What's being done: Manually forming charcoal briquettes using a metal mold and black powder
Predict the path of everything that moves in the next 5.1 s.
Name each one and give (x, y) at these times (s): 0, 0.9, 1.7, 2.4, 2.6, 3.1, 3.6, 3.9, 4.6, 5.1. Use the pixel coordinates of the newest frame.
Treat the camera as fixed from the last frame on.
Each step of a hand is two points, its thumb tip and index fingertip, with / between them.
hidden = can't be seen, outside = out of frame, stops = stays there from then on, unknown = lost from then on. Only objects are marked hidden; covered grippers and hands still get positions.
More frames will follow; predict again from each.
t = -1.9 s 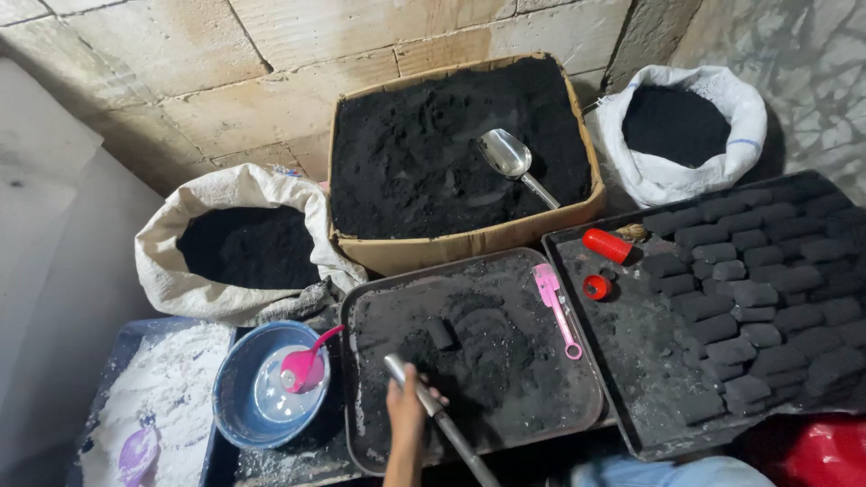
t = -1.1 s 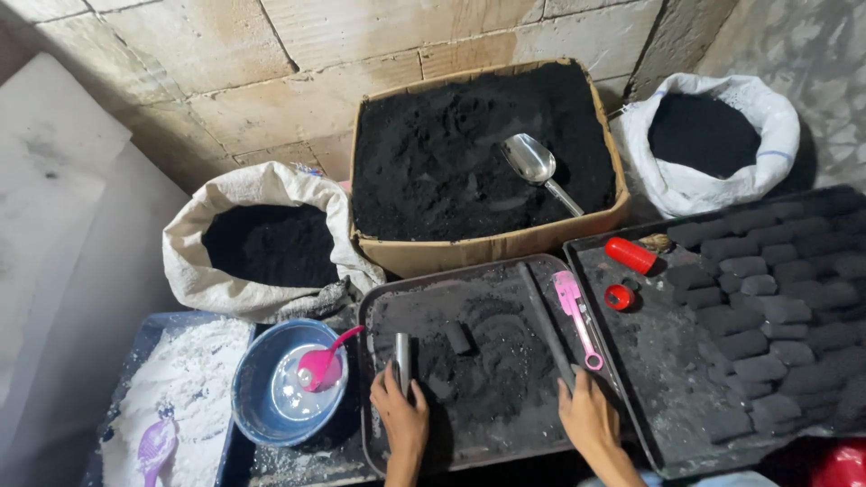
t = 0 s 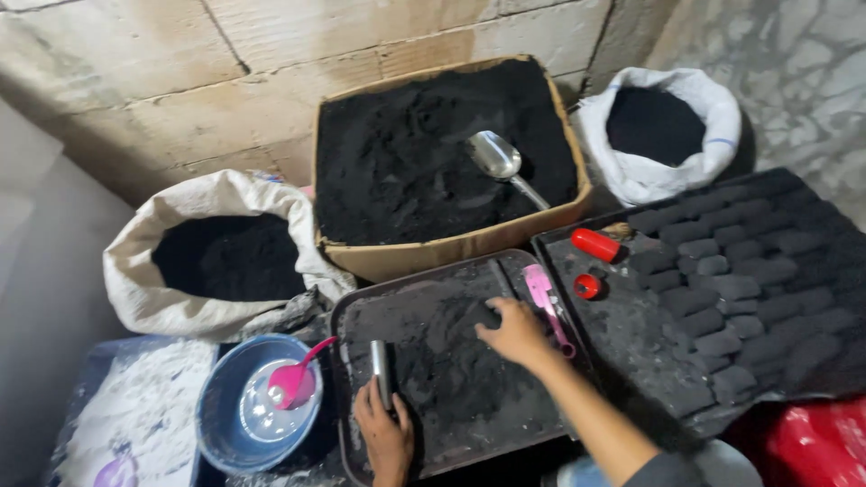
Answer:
silver metal tube mold: (380, 369) (384, 369) (383, 373) (528, 301) (533, 312) stops
black charcoal briquette: (490, 319) (691, 259) hidden hidden hidden hidden hidden hidden hidden hidden
left hand: (394, 398)/(374, 378) (395, 396)/(375, 378) (392, 400)/(370, 386) (402, 386)/(384, 368) (415, 378)/(400, 356) (401, 386)/(378, 365) (393, 388)/(379, 367) stops
right hand: (477, 327)/(488, 305) (706, 283)/(672, 276) (476, 398)/(478, 365) (528, 318)/(543, 306) (497, 342)/(511, 313) (451, 331)/(476, 300) (408, 357)/(398, 328) (441, 348)/(461, 308) (415, 412)/(414, 359) (415, 397)/(399, 382)

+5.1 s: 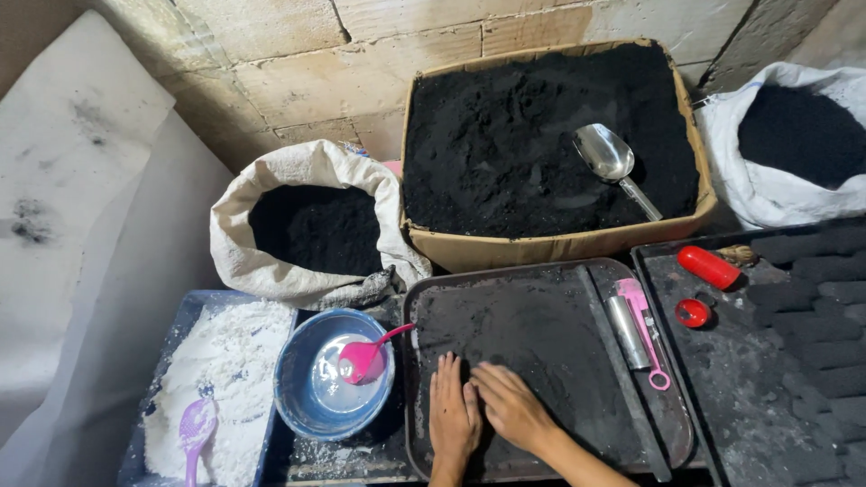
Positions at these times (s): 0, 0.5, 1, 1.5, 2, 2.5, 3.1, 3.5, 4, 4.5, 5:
left hand: (466, 385)/(457, 359) (493, 385)/(478, 351) (460, 387)/(453, 359) (504, 390)/(504, 358) (551, 395)/(528, 389) (470, 396)/(463, 364) (467, 398)/(462, 367) (511, 459)/(460, 373) (506, 416)/(475, 343) (499, 336)/(489, 304) (426, 358)/(429, 335)
right hand: (487, 398)/(472, 380) (482, 394)/(481, 358) (485, 403)/(495, 413) (525, 426)/(543, 371) (568, 430)/(562, 375) (482, 423)/(475, 361) (494, 425)/(488, 371) (492, 459)/(524, 365) (479, 397)/(507, 329) (508, 359)/(516, 313) (448, 411)/(434, 373)

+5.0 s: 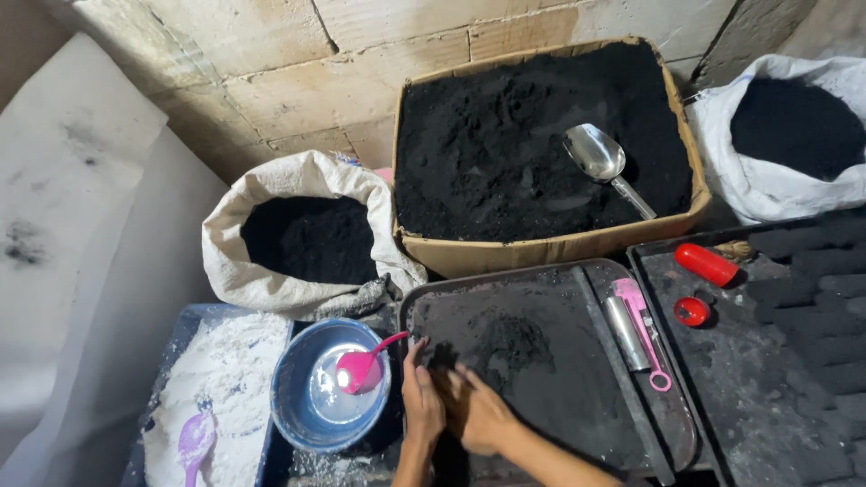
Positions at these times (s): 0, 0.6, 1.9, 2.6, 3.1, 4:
left hand: (420, 365)/(424, 341) (466, 414)/(426, 390) (476, 381)/(471, 355) (460, 389)/(449, 362) stops
right hand: (445, 417)/(430, 380) (497, 351)/(513, 315) (482, 359)/(480, 337) (477, 334)/(475, 304) (481, 392)/(477, 351) (473, 340)/(484, 301)

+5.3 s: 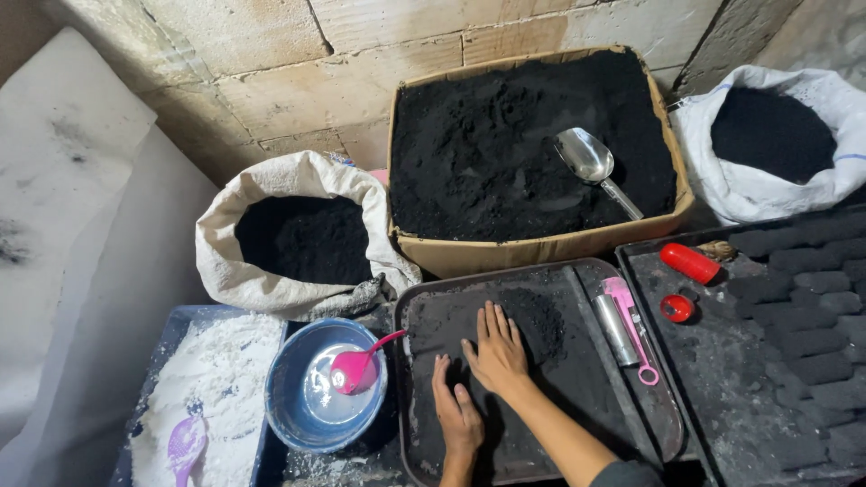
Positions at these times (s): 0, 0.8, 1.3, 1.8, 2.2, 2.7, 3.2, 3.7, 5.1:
left hand: (458, 384)/(447, 359) (459, 382)/(450, 358) (458, 383)/(452, 359) (466, 384)/(468, 362) (482, 382)/(480, 361) (478, 381)/(477, 362) (479, 380)/(479, 363) (477, 379)/(478, 364) (494, 378)/(485, 352)
right hand: (463, 342)/(482, 310) (485, 415)/(468, 375) (504, 375)/(501, 336) (487, 372)/(484, 334) (518, 357)/(544, 313) (514, 318)/(511, 305) (531, 321)/(525, 310) (499, 312)/(522, 319) (511, 331)/(517, 296)

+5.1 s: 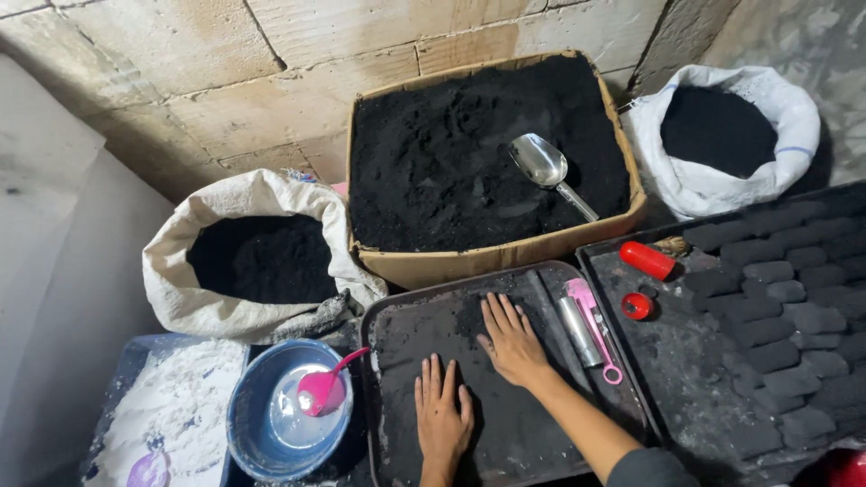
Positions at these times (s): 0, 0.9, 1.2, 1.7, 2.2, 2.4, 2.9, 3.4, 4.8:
silver metal tube mold: (580, 331) (570, 327) (509, 371) (454, 391) (454, 388) (453, 390) (450, 392) (454, 394) (459, 389)
left hand: (463, 388)/(453, 361) (462, 387)/(454, 361) (462, 391)/(450, 364) (464, 402)/(451, 379) (464, 399)/(448, 377) (465, 399)/(451, 378) (469, 400)/(445, 371) (472, 379)/(464, 388) (475, 386)/(461, 386)
right hand: (479, 338)/(484, 303) (558, 337)/(574, 322) (490, 382)/(501, 357) (476, 402)/(466, 359) (473, 347)/(500, 296) (466, 338)/(478, 295) (473, 330)/(477, 306) (471, 328)/(485, 327) (442, 346)/(446, 384)

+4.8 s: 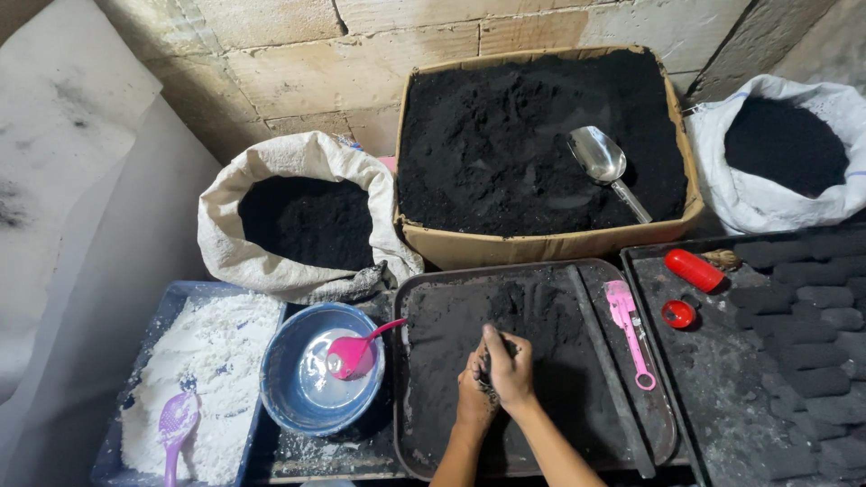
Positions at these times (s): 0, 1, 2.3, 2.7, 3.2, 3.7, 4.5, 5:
right hand: (485, 327)/(484, 365) (512, 342)/(507, 329) (510, 371)/(514, 369) (535, 340)/(530, 368) (499, 328)/(494, 360) (497, 356)/(471, 353) (489, 312)/(482, 292) (507, 397)/(492, 353)

